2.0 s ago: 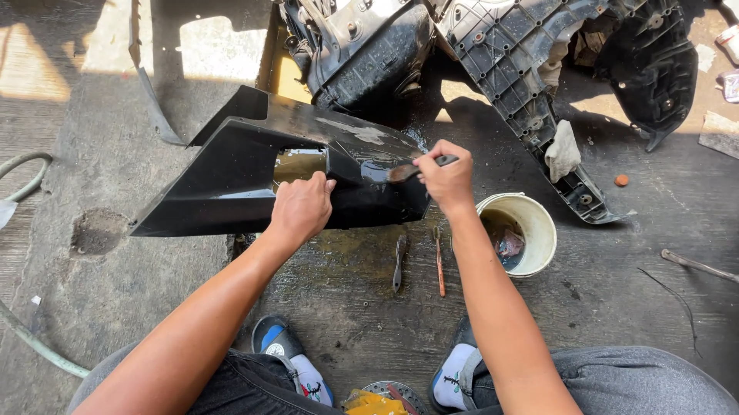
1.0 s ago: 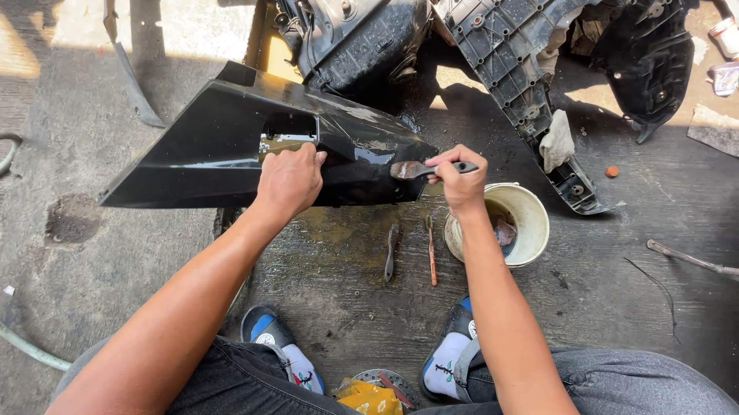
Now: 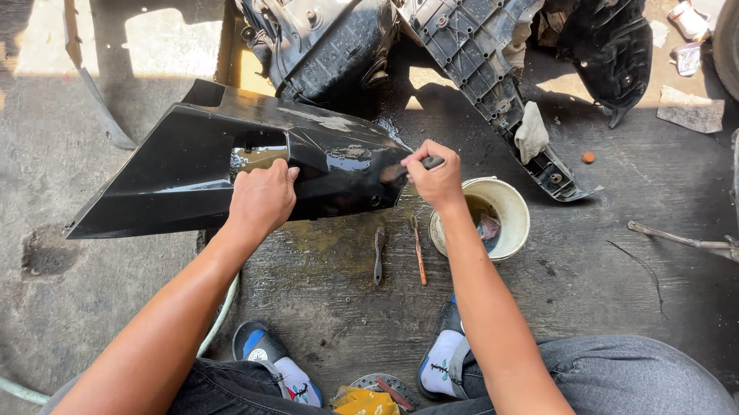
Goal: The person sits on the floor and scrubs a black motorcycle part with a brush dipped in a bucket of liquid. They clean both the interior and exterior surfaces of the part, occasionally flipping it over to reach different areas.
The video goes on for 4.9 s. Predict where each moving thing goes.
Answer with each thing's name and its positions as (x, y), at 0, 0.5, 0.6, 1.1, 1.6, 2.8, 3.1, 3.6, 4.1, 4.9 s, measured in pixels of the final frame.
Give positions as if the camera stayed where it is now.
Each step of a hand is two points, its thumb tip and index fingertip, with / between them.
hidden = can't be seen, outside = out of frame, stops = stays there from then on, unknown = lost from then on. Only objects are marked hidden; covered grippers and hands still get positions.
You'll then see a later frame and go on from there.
black-handled paintbrush: (409, 168) (407, 160) (403, 165) (412, 157) (440, 164) (426, 180) (441, 163) (410, 173) (367, 154) (355, 131)
right hand: (412, 165)/(405, 164) (415, 159)/(414, 156) (411, 163)/(411, 161) (422, 154)/(422, 151) (449, 161)/(448, 157) (437, 176)/(434, 173) (447, 163)/(444, 157) (407, 176)/(399, 169) (367, 162)/(358, 153) (357, 126)/(349, 123)

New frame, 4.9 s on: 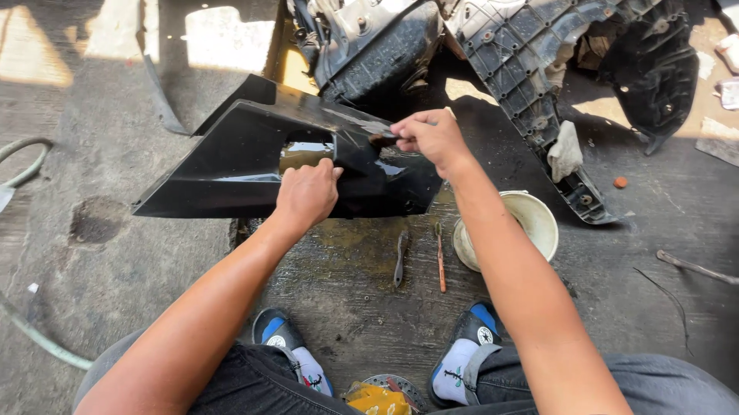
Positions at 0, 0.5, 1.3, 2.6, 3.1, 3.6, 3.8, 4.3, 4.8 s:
black plastic motorcycle fairing: (321, 152) (317, 154) (328, 149) (339, 182) (330, 188) (348, 195) (358, 199) (375, 224) (378, 203)
black-handled paintbrush: (400, 135) (468, 186) (419, 197) (453, 184) (463, 190) (471, 177) (476, 182) (476, 186) (478, 190)
left hand: (337, 170)/(324, 181) (339, 168)/(321, 180) (346, 162)/(331, 173) (340, 240)/(332, 234) (328, 226)/(323, 233) (268, 218)/(282, 224) (286, 193)/(291, 205) (314, 185)/(313, 207) (310, 177)/(316, 199)
right hand: (403, 131)/(395, 127) (477, 183)/(469, 178) (419, 202)/(410, 204) (459, 185)/(457, 178) (467, 189)/(465, 182) (480, 177)/(477, 171) (484, 181)/(482, 175) (482, 187)/(479, 182) (483, 190)/(482, 185)

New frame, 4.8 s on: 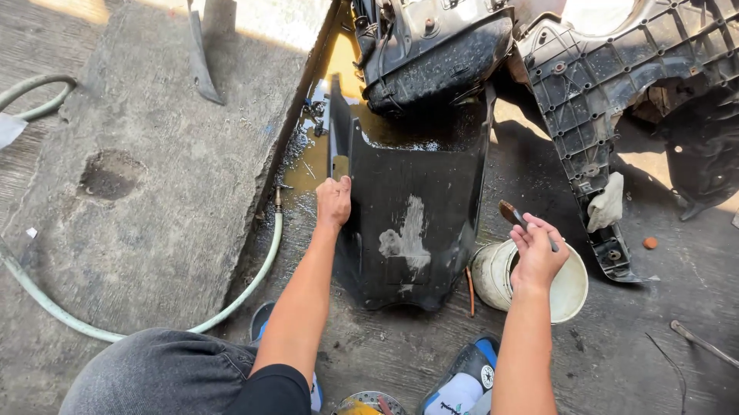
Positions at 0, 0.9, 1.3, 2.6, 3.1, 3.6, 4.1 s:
black plastic motorcycle fairing: (410, 213) (400, 210) (400, 210) (404, 208) (395, 205) stops
black-handled paintbrush: (525, 225) (567, 240) (556, 252) (553, 241) (480, 150) (370, 132) (369, 126)
left hand: (347, 177)/(346, 199) (459, 219)/(455, 215) (498, 258)/(479, 241) (353, 247)/(344, 245) (311, 157)/(296, 153) (345, 197)/(337, 181) (344, 199)/(333, 177)
right hand: (532, 227)/(531, 221) (568, 236)/(562, 231) (554, 248)/(547, 247) (560, 235)/(559, 239) (489, 159)/(480, 144) (372, 140)/(365, 132) (373, 134)/(365, 127)

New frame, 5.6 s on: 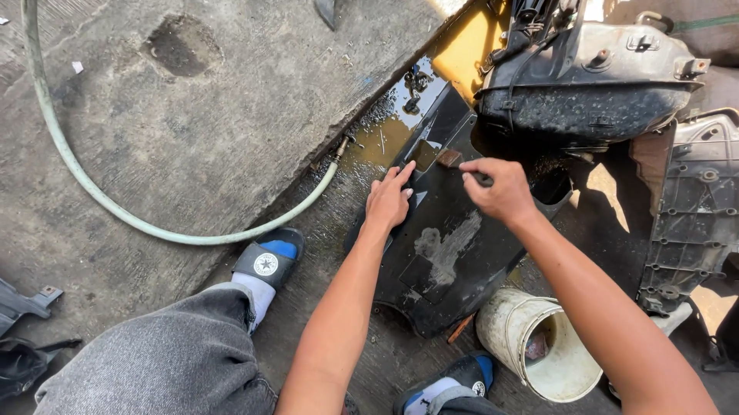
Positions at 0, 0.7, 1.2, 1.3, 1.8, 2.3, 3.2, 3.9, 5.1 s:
black-handled paintbrush: (466, 168) (452, 191) (461, 182) (454, 199) (473, 176) (481, 155) (468, 162) (462, 191) (491, 166)
right hand: (468, 180)/(462, 172) (459, 202)/(452, 196) (468, 194)/(463, 185) (462, 208)/(453, 204) (478, 184)/(471, 177) (486, 165)/(481, 155) (473, 172)/(466, 164) (470, 199)/(463, 193) (489, 176)/(488, 169)

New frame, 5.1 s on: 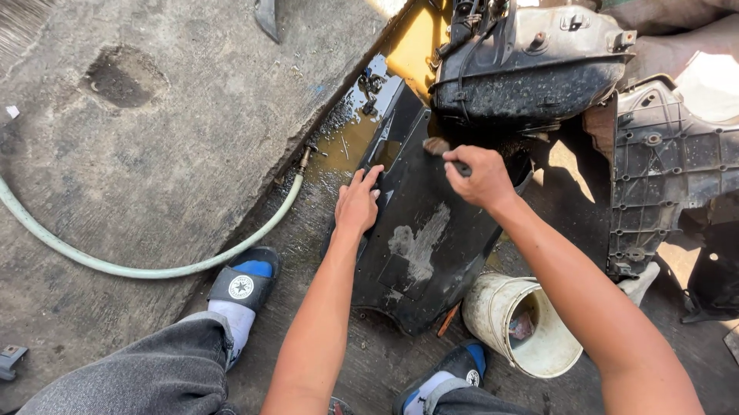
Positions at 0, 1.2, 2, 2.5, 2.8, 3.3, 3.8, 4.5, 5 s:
black-handled paintbrush: (448, 156) (447, 167) (433, 185) (434, 184) (428, 190) (425, 186) (424, 189) (418, 197) (449, 151)
right hand: (448, 166)/(446, 158) (451, 175)/(448, 170) (437, 194)/(434, 192) (435, 194)/(435, 190) (427, 200)/(428, 195) (428, 196)/(427, 194) (425, 197)/(424, 194) (420, 206)/(419, 201) (448, 160)/(449, 153)

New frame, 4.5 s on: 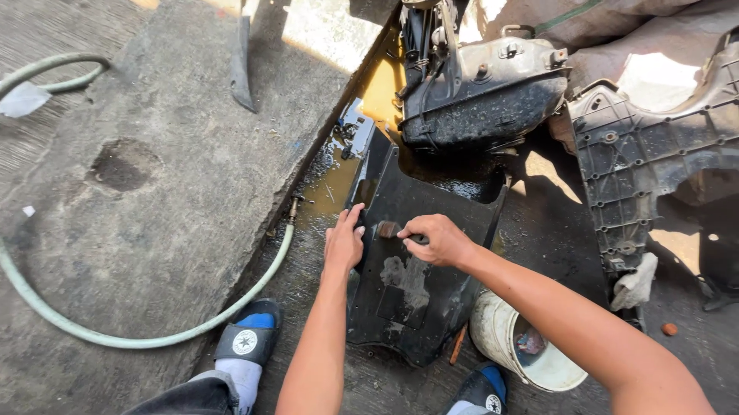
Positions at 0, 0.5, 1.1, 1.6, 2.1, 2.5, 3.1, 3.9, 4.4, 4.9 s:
black plastic motorcycle fairing: (413, 251) (413, 251) (413, 251) (413, 251) (413, 251) (413, 251) (413, 251) (413, 251) (411, 245) (426, 235)
black-handled paintbrush: (402, 234) (424, 187) (410, 211) (400, 239) (401, 245) (389, 268) (386, 281) (397, 249) (384, 288) (394, 292)
left hand: (361, 232)/(362, 206) (359, 231)/(363, 206) (359, 232)/(361, 207) (360, 232)/(363, 207) (360, 231)/(363, 206) (361, 230)/(363, 205) (362, 229)/(364, 205) (362, 230)/(363, 205) (363, 229)/(358, 200) (377, 253)/(360, 216)
right hand: (405, 242)/(404, 238) (425, 196)/(425, 189) (412, 219)/(414, 216) (401, 248)/(405, 247) (402, 252)/(405, 251) (393, 276)/(397, 275) (391, 290)/(394, 289) (401, 260)/(404, 256) (389, 298)/(392, 298) (398, 299)/(399, 299)

